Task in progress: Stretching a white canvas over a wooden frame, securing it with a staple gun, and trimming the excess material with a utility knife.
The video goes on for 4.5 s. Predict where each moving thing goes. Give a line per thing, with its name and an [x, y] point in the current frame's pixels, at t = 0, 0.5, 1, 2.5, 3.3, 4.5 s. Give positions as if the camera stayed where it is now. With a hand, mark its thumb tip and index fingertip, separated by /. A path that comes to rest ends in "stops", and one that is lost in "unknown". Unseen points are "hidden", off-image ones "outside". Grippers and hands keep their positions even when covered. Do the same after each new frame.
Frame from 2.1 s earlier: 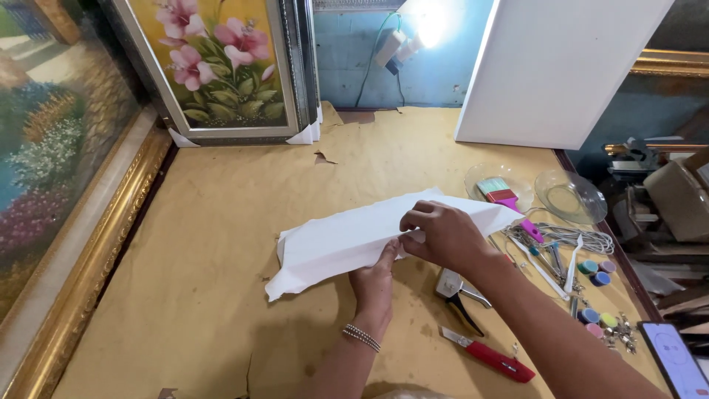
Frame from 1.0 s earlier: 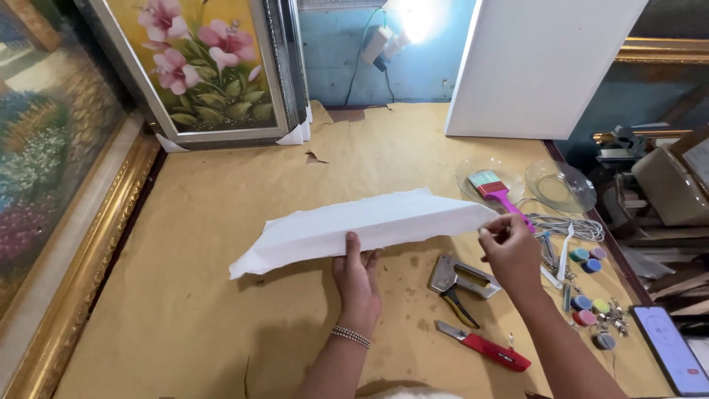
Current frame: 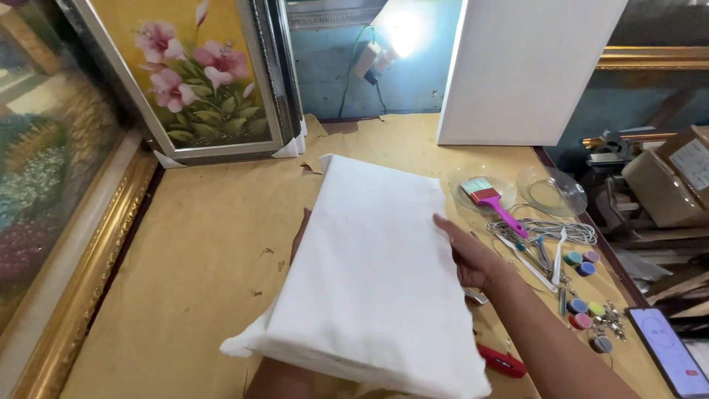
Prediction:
white canvas on wooden frame: [371, 272] [344, 234] [358, 242] [359, 240] [359, 243] [349, 246]
metal staple gun: [475, 296] [475, 296] [475, 296] [475, 296] [475, 296] [383, 259]
left hand: [311, 201]/[354, 198] [386, 282]/[391, 274] [370, 278]/[374, 275] [381, 274]/[383, 265] [373, 247]/[378, 260] [371, 248]/[358, 287]
right hand: [434, 215]/[414, 239] [393, 226]/[387, 233] [376, 250]/[371, 270] [369, 249]/[387, 272] [367, 260]/[385, 282] [392, 268]/[405, 279]

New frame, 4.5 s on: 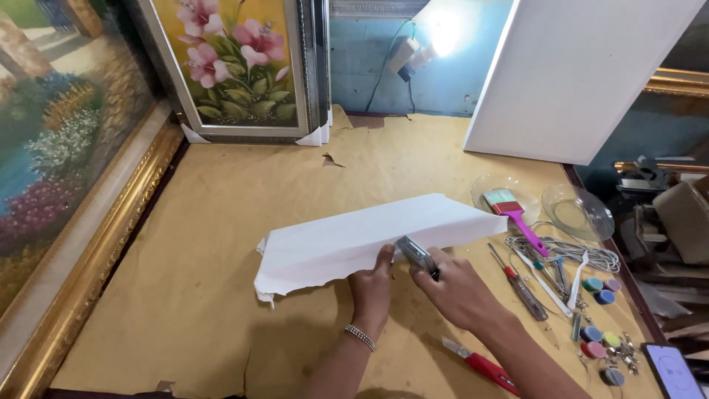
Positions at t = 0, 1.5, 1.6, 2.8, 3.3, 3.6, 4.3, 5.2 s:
white canvas on wooden frame: [371, 241] [382, 245] [387, 244] [380, 240] stops
metal staple gun: [419, 258] [426, 277] [439, 283] [477, 305] stops
left hand: [393, 246]/[376, 283] [387, 237]/[399, 248] [392, 243]/[404, 251] [385, 235]/[402, 251] [382, 235]/[402, 245] [379, 235]/[393, 241] [377, 239]/[400, 245] [395, 240]/[413, 249]
right hand: [416, 268]/[427, 281] [433, 234]/[417, 269] [443, 238]/[425, 270] [396, 250]/[398, 245] [396, 248]/[395, 241] [391, 239]/[396, 234] [389, 243]/[398, 236] [402, 245]/[412, 244]

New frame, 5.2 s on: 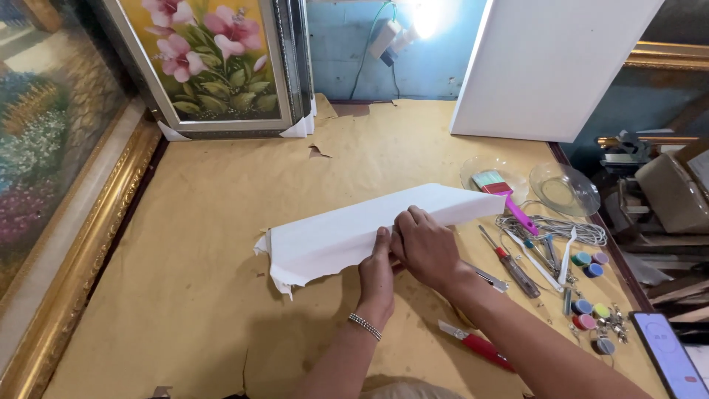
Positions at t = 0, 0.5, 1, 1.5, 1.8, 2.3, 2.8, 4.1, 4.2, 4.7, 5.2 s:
white canvas on wooden frame: [371, 233] [369, 234] [366, 230] [367, 235] [371, 229] [369, 229] [372, 233] [379, 234] [379, 232] [379, 231] [386, 234]
screwdriver with clear and red handle: [510, 262] [510, 262] [510, 262] [510, 262] [521, 258] [486, 185] [447, 194] [418, 210] [461, 205] [457, 184] [577, 236]
left hand: [386, 228]/[405, 236] [378, 230]/[396, 235] [367, 223]/[381, 230] [396, 228]/[380, 228] [383, 215]/[382, 230] [376, 219]/[378, 219] [376, 216]/[378, 226] [381, 216]/[379, 236] [379, 223]/[378, 241] [380, 223]/[380, 240] [407, 222]/[381, 220]
right hand: [394, 233]/[403, 231] [390, 234]/[398, 233] [400, 222]/[406, 218] [504, 279]/[504, 279] [512, 271]/[520, 260] [458, 196]/[455, 188] [421, 199]/[425, 191] [397, 212]/[411, 203] [428, 198]/[439, 187] [422, 190]/[429, 185] [554, 245]/[550, 249]

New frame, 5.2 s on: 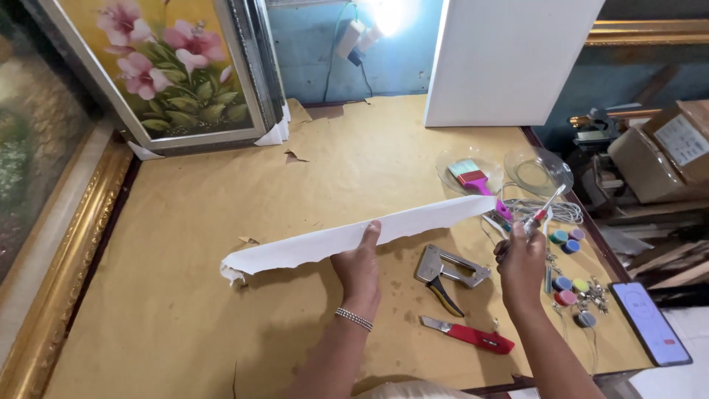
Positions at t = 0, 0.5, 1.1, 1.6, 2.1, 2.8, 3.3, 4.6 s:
white canvas on wooden frame: [360, 234] [372, 234] [365, 235] [363, 239] [352, 238] [340, 231] [364, 232] [319, 219]
screwdriver with clear and red handle: [538, 217] [500, 258] [494, 260] stops
left hand: [378, 219]/[355, 220] [398, 234]/[386, 231] [382, 243]/[379, 247] [385, 240]/[379, 231] [375, 232]/[356, 226] [318, 255]/[317, 251] [324, 242]/[338, 237] [349, 250]/[367, 252]
right hand: [524, 227]/[522, 231] [490, 276]/[509, 265] [407, 258]/[400, 255] [391, 238]/[390, 234] [429, 211]/[435, 214] [468, 223]/[427, 233] [436, 235]/[423, 259] [377, 255]/[385, 268]

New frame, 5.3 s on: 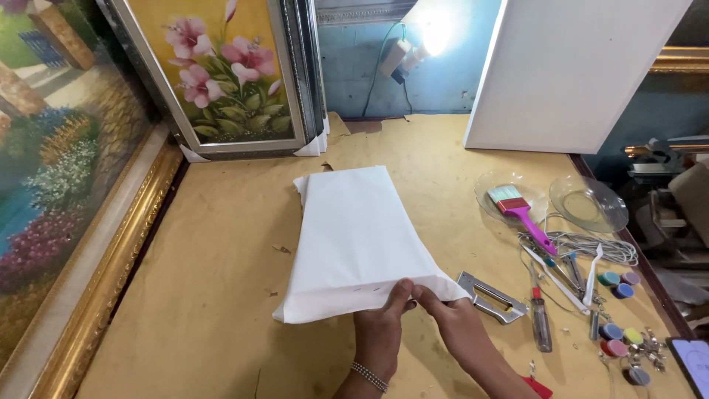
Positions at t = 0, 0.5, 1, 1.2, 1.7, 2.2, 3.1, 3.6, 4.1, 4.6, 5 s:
white canvas on wooden frame: [357, 244] [357, 236] [363, 233] [366, 231] [370, 231] [360, 232] [358, 236] [358, 242] [356, 234] [355, 228] [359, 227]
metal staple gun: [487, 300] [487, 300] [493, 294] [530, 266] [475, 281] [461, 300] [485, 304] [485, 304] [466, 301] [483, 274] [460, 278]
left hand: [406, 280]/[402, 273] [407, 262]/[404, 259] [420, 255]/[413, 244] [427, 253]/[415, 240] [438, 257]/[433, 245] [411, 266]/[405, 257] [384, 261]/[395, 261] [410, 268]/[404, 258] [415, 254]/[395, 238] [429, 248]/[414, 230] [426, 249]/[429, 246]
right hand: [415, 287]/[405, 294] [424, 302]/[431, 291] [479, 288]/[482, 285] [535, 285]/[507, 264] [472, 280]/[457, 284] [444, 309]/[472, 320] [408, 269]/[419, 287] [412, 274]/[405, 275] [465, 326]/[467, 293] [474, 286]/[469, 290] [444, 288]/[461, 281]

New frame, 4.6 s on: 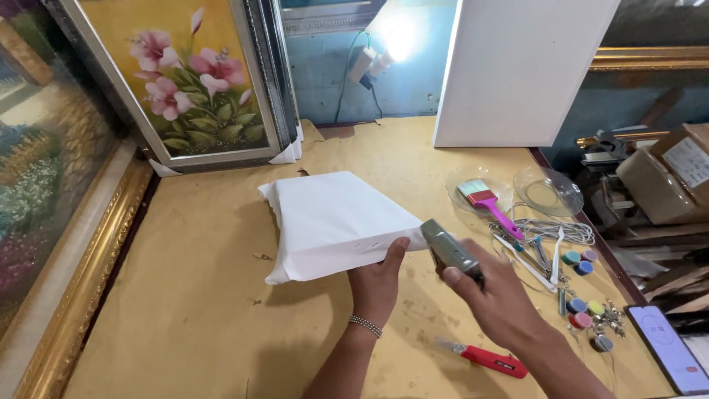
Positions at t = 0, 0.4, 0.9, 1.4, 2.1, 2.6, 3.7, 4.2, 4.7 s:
white canvas on wooden frame: [332, 225] [336, 223] [333, 221] [334, 226] [359, 214] [360, 206] stops
metal staple gun: [451, 253] [431, 259] [452, 270] [451, 285] [460, 294] stops
screwdriver with clear and red handle: [511, 285] [511, 285] [511, 285] [511, 285] [524, 233] [571, 197] [566, 171] [525, 175] [516, 182]
left hand: [403, 238]/[388, 223] [400, 238]/[403, 237] [384, 237]/[371, 232] [393, 245]/[374, 236] [407, 211]/[409, 212] [431, 199]/[429, 193] [427, 205]/[408, 198] [421, 206]/[399, 198] [419, 204]/[396, 197]
right hand: [445, 266]/[442, 273] [419, 273]/[435, 267] [470, 218]/[441, 266] [435, 304]/[451, 283] [521, 227]/[520, 253] [519, 197]/[510, 196] [507, 169]/[502, 179] [473, 171]/[467, 183] [457, 179]/[463, 188]

